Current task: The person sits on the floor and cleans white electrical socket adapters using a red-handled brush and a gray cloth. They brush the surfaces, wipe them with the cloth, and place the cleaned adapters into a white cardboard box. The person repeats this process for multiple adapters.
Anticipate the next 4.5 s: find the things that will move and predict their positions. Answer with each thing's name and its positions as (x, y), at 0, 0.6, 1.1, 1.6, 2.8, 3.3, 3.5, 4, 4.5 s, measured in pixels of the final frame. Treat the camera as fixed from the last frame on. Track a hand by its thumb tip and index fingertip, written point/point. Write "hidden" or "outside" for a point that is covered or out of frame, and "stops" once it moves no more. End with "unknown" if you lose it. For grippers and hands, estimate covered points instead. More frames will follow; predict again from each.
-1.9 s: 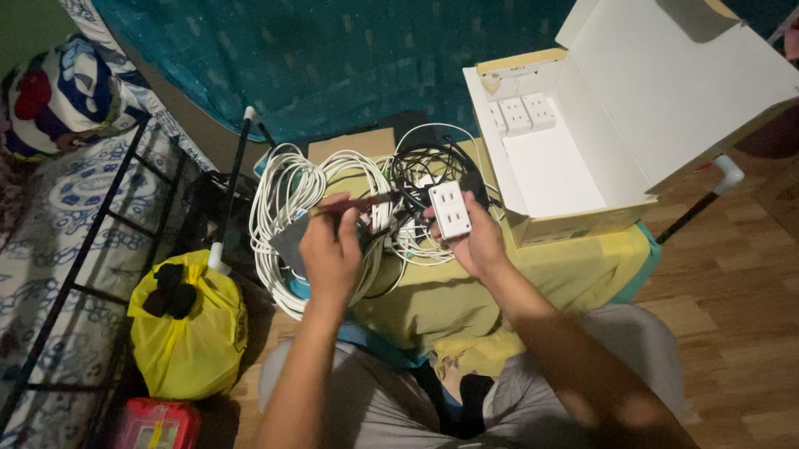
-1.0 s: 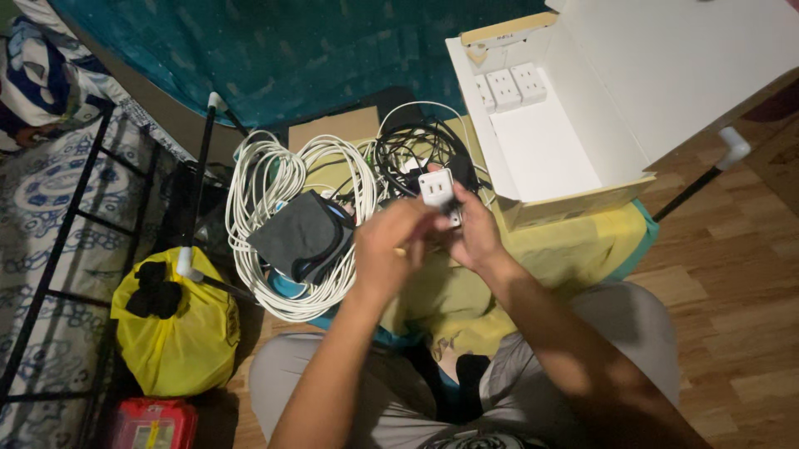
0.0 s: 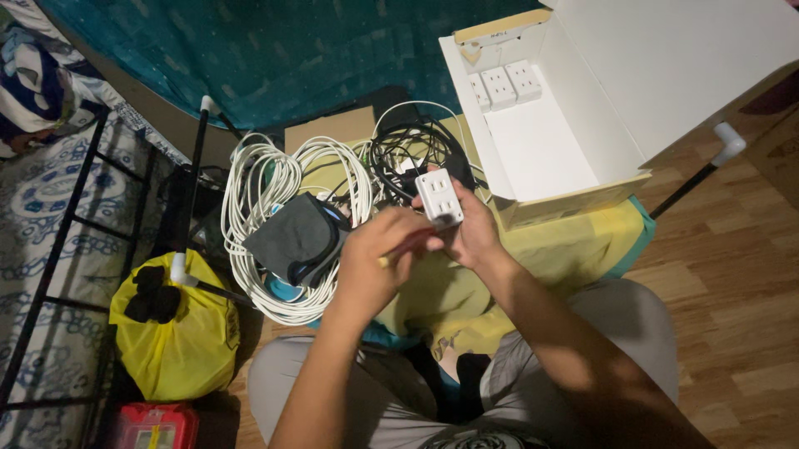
red-handled brush: (413, 242) (390, 231) (405, 241) (371, 227) (388, 213) (362, 210) (345, 200) (371, 210) (380, 254)
white socket adapter: (439, 198) (437, 200) (437, 198) (434, 199) (427, 203) (435, 209) (434, 210) (436, 224) (444, 220)
left hand: (415, 240)/(424, 220) (395, 230)/(405, 209) (415, 237)/(419, 222) (400, 218)/(388, 211) (408, 215)/(402, 204) (387, 202)/(375, 191) (371, 194)/(366, 190) (390, 206)/(383, 203) (409, 249)/(400, 243)
right hand: (457, 183)/(430, 170) (455, 182)/(435, 165) (456, 181)/(436, 164) (455, 179)/(431, 164) (444, 186)/(424, 168) (450, 184)/(423, 173) (451, 188)/(425, 176) (439, 198)/(424, 188) (450, 183)/(430, 188)

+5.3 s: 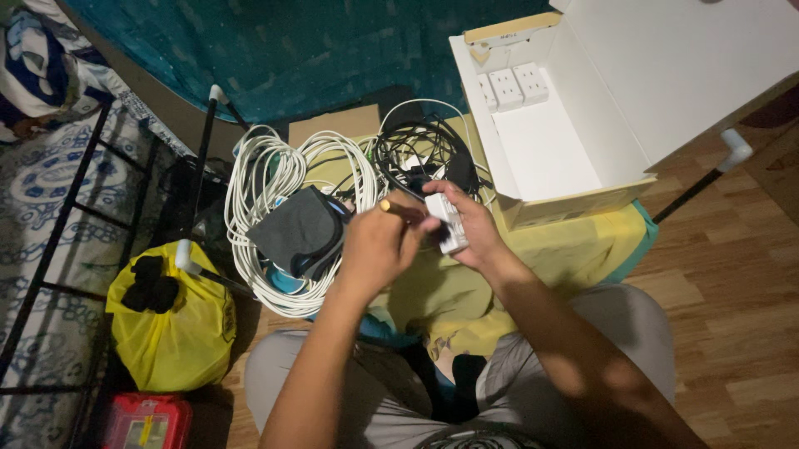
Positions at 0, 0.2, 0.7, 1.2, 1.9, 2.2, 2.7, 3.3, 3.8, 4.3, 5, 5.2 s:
red-handled brush: (412, 216) (408, 192) (418, 193) (397, 179) (391, 174) (385, 188) (395, 200) (390, 203) (370, 218) (386, 253) (366, 276) (385, 268)
white socket adapter: (446, 223) (445, 223) (443, 225) (441, 224) (441, 223) (442, 224) (446, 220) (446, 220) (443, 217) (444, 216) (416, 210) (418, 204)
left hand: (432, 222)/(421, 217) (418, 195)/(412, 191) (426, 195)/(420, 189) (419, 187)/(405, 183) (411, 181)/(400, 179) (409, 192)/(401, 190) (421, 201)/(408, 199) (418, 204)/(406, 195) (401, 222)/(395, 218) (413, 258)/(408, 251) (399, 262)/(384, 251) (398, 265)/(394, 246)
right hand: (449, 186)/(430, 187) (448, 189)/(429, 191) (447, 189)/(431, 190) (448, 189)/(430, 191) (449, 189)/(429, 184) (450, 188)/(428, 181) (457, 184)/(439, 188) (457, 185)/(439, 191) (457, 184)/(438, 190) (458, 183)/(439, 187) (441, 193)/(433, 180) (436, 198)/(431, 178)

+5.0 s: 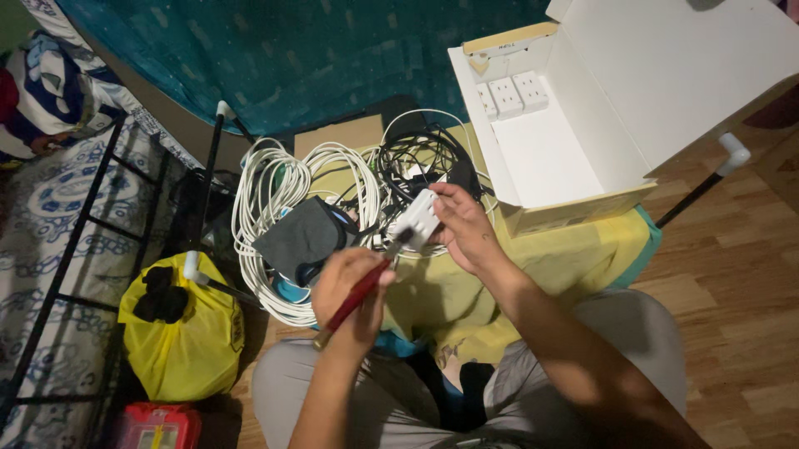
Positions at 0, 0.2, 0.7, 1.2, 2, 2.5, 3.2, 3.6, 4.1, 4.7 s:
red-handled brush: (365, 286) (384, 278) (386, 268) (366, 286) (346, 245) (352, 238) (403, 284) (382, 256) (393, 268) (401, 279)
white socket adapter: (416, 218) (417, 213) (419, 212) (417, 211) (422, 210) (423, 212) (432, 213) stops
left hand: (397, 271)/(382, 261) (396, 274)/(392, 255) (396, 263)/(391, 244) (387, 260)/(374, 250) (368, 233)/(360, 225) (375, 234)/(375, 229) (416, 277)/(417, 264) (404, 242)/(398, 232) (410, 255)/(404, 243) (428, 267)/(418, 253)

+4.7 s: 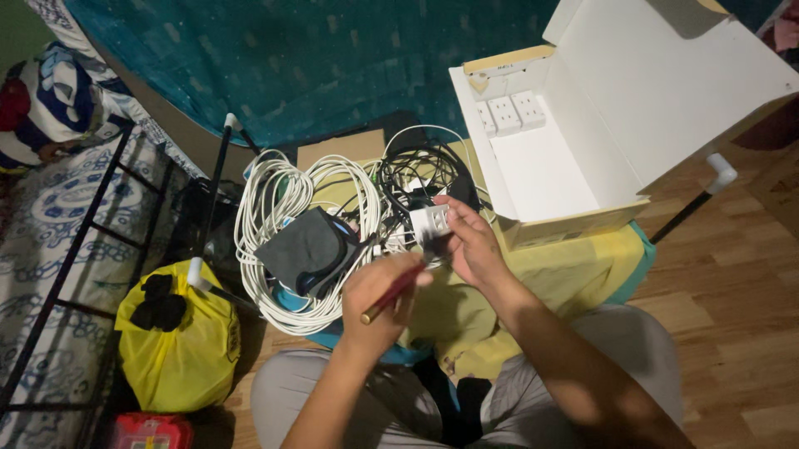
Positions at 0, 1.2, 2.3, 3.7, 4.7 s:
red-handled brush: (401, 284) (369, 287) (384, 268) (378, 259) (399, 268)
left hand: (428, 273)/(418, 260) (397, 265)/(387, 264) (404, 252)/(395, 246) (401, 240)/(386, 233) (418, 251)/(405, 242)

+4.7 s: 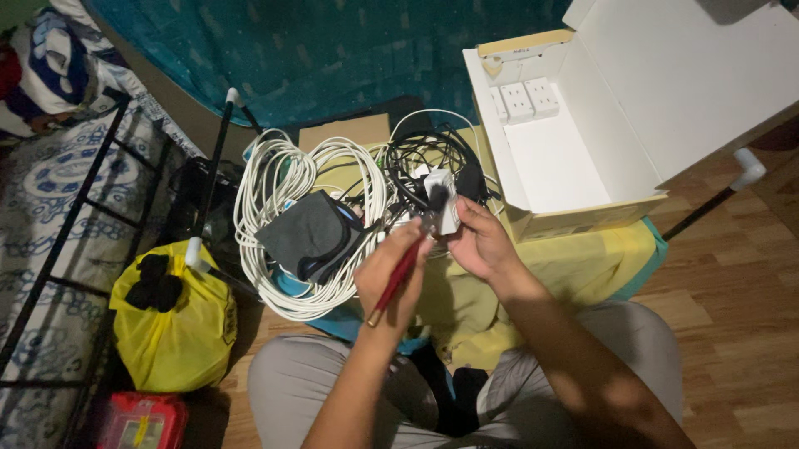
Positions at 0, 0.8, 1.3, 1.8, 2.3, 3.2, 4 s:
red-handled brush: (408, 258) (404, 280) (371, 282) (417, 302) (413, 280) (417, 295) (413, 283)
left hand: (428, 241)/(415, 231) (424, 263)/(415, 256) (394, 259)/(381, 251) (437, 283)/(426, 274) (434, 260)/(423, 253) (438, 277)/(424, 266) (434, 267)/(422, 256)
right hand: (461, 204)/(445, 200) (457, 203)/(441, 194) (455, 213)/(448, 176) stops

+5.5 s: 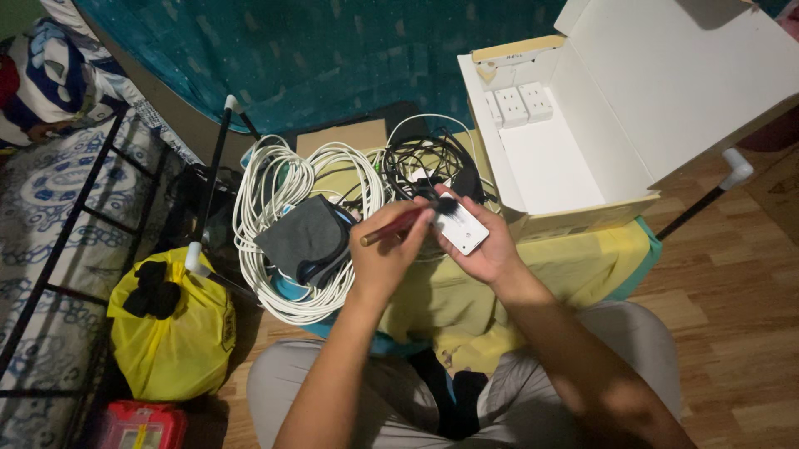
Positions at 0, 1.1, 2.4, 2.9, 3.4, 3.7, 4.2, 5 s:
red-handled brush: (406, 222) (402, 230) (426, 263) (419, 246) (426, 232) (413, 222) (400, 214) (412, 237)
left hand: (429, 214)/(420, 206) (426, 221)/(415, 214) (450, 253)/(438, 242) (450, 242)/(442, 233) (449, 234)/(440, 229) (440, 224)/(432, 219) (426, 208)/(417, 202) (437, 232)/(426, 229)

